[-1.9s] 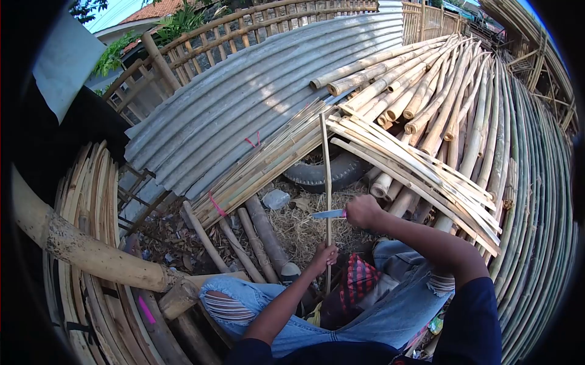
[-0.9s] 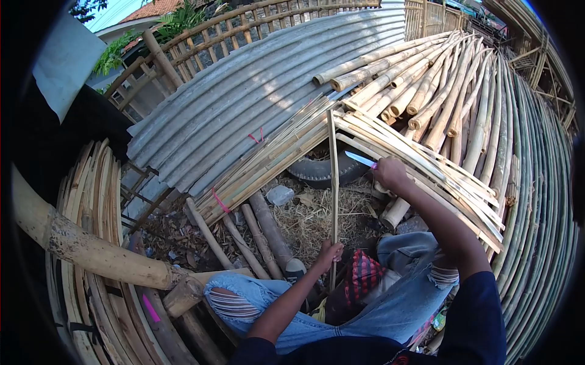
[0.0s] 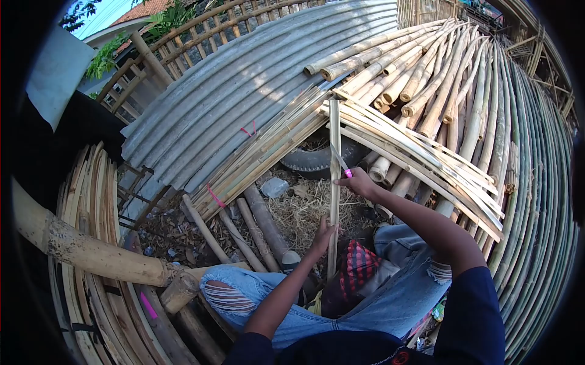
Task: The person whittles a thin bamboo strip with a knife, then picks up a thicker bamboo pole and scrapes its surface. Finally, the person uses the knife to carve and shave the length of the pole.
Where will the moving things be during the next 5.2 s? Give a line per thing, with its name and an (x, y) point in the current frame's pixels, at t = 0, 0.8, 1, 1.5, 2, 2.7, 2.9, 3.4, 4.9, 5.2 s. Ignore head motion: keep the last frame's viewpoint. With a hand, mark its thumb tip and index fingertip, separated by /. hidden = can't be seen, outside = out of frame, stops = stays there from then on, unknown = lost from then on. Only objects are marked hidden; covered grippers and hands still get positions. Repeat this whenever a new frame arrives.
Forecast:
knife with pink handle: (344, 165) (331, 173) (325, 180) (328, 184) (325, 184) (329, 171) (328, 160) (326, 147) (323, 153) (325, 158)
long split bamboo strip: (335, 187) (324, 188) (318, 188) (319, 182) (325, 185) stops
left hand: (338, 227)/(333, 218) (330, 201)/(327, 195) (326, 198)/(324, 198) (328, 187)/(324, 194) (331, 192)/(330, 202) (333, 194)/(332, 202) (332, 195)/(333, 204) (333, 196)/(332, 202) (335, 198)/(332, 207) (335, 200)/(331, 209)
right hand: (335, 182)/(348, 187) (328, 190)/(336, 189) (330, 192)/(337, 189) (340, 185)/(348, 184) (338, 185)/(346, 184) (342, 170)/(351, 170) (341, 162)/(350, 163) (337, 163)/(346, 163) (337, 154)/(347, 155) (340, 160)/(349, 159)

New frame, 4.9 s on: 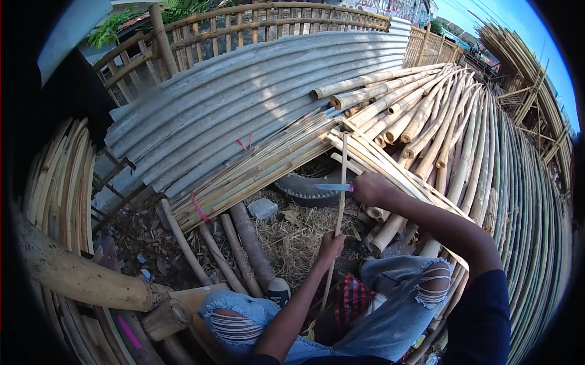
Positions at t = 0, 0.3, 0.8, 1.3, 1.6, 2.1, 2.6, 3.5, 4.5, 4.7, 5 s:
knife with pink handle: (342, 187) (342, 193) (352, 181) (352, 153) (383, 127) (383, 173) (355, 171) (419, 149) (427, 146) (418, 142) (374, 163)
long split bamboo strip: (340, 219) (338, 220) (334, 224) (332, 226) (325, 222) (321, 175) (347, 81) (406, 153) (408, 146) (399, 139) (356, 157)
left hand: (344, 233)/(340, 241) (343, 235)/(338, 243) (339, 233)/(335, 238) (337, 233)/(333, 240) (329, 233)/(328, 240) (333, 132)/(329, 149) (379, 1)/(386, 25) (330, 253)/(321, 230) (312, 232)/(302, 205) (341, 202)/(329, 178) (366, 146)/(351, 124)
right hand: (357, 191)/(365, 193) (358, 197)/(365, 197) (363, 196)/(368, 196) (361, 162)/(368, 164) (382, 139)/(383, 144) (375, 181)/(375, 194) (340, 192)/(335, 190) (403, 145)/(403, 153) (415, 142)/(409, 138) (401, 145)/(392, 139) (359, 176)/(347, 171)

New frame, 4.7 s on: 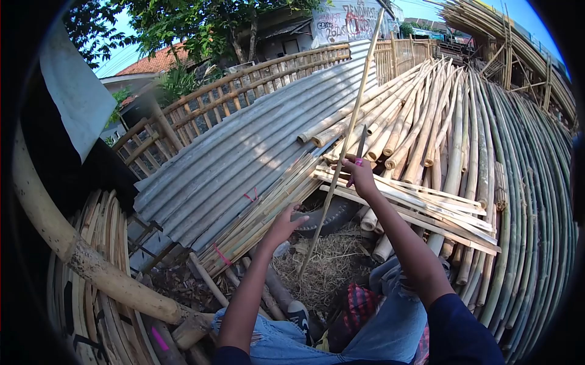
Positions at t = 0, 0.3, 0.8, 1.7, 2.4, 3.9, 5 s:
knife with pink handle: (360, 153) (326, 182) (307, 227) (332, 203) (315, 213) (307, 205) (303, 208)
long split bamboo strip: (343, 157) (310, 182) (279, 201) (309, 231) (313, 229) (302, 223) (301, 232)
left hand: (308, 219)/(300, 204) (303, 172)/(296, 160) (279, 194)/(281, 190) (315, 250)/(317, 246) (320, 245)/(318, 237) (297, 211)/(306, 221) (297, 219)/(303, 232)
right hand: (344, 161)/(339, 159) (314, 195)/(308, 194) (298, 239)/(296, 240) (321, 209)/(319, 219) (309, 217)/(316, 220) (311, 208)/(318, 208) (309, 209)/(314, 208)

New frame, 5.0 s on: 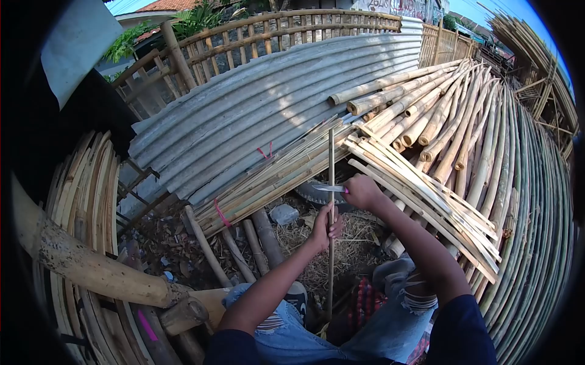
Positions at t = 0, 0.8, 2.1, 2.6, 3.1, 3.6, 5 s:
knife with pink handle: (337, 189) (357, 140) (339, 201) (373, 140) (374, 178) (346, 201) (340, 176)
left hand: (329, 202)/(334, 219) (333, 206)/(336, 226) (329, 203)/(332, 223) (336, 208)/(339, 230) (326, 203)/(331, 221) (337, 204)/(341, 221) (330, 207)/(333, 229)
right hand: (345, 191)/(350, 191) (359, 146)/(364, 149) (347, 204)/(354, 202) (370, 152)/(374, 156) (375, 184)/(379, 187) (353, 206)/(356, 205) (346, 178)/(350, 177)

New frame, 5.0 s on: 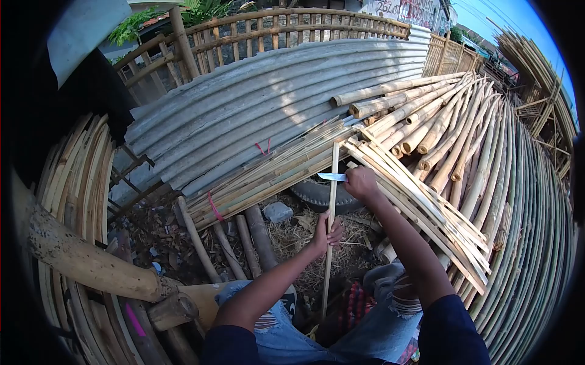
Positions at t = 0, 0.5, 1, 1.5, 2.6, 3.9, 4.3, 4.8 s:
knife with pink handle: (340, 178) (327, 155) (347, 162) (334, 204) (346, 177) (344, 187) (334, 205) (339, 205)
right hand: (346, 181)/(350, 180) (337, 163)/(341, 165) (350, 168)/(352, 170) (345, 207)/(350, 205) (346, 187)/(350, 187) (344, 196)/(349, 196) (339, 204)/(344, 203) (346, 203)/(350, 200)

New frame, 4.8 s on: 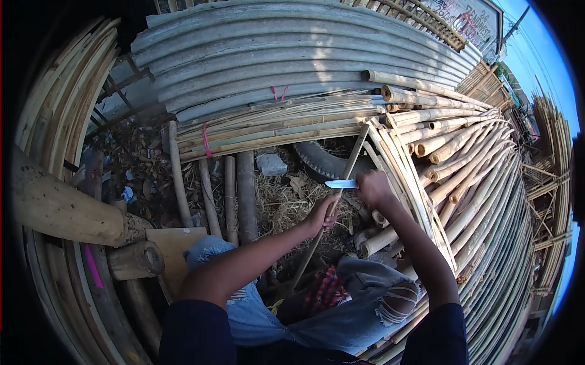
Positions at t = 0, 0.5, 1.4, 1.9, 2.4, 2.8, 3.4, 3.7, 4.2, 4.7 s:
knife with pink handle: (348, 184) (349, 173) (359, 135) (385, 122) (346, 183) (338, 182) (339, 173) (333, 194) (334, 192) (372, 125)
long split bamboo strip: (331, 208) (330, 206) (324, 196) (323, 204) (325, 205) (325, 206) (320, 206) (321, 208) (320, 207) (325, 202)
left hand: (335, 192)/(331, 212) (333, 193)/(331, 212) (326, 181)/(323, 202) (325, 189)/(322, 210) (329, 190)/(326, 209) (331, 190)/(327, 207) (330, 194)/(325, 206) (326, 193)/(324, 207) (329, 193)/(325, 207) (332, 196)/(328, 208)
right hand: (357, 185)/(362, 184) (356, 178)/(361, 178) (365, 145)/(369, 150) (389, 132)/(392, 135) (351, 188)/(354, 188) (346, 187)/(349, 186) (343, 179)/(347, 180) (339, 196)/(344, 195) (338, 198)/(341, 197) (368, 125)/(370, 134)

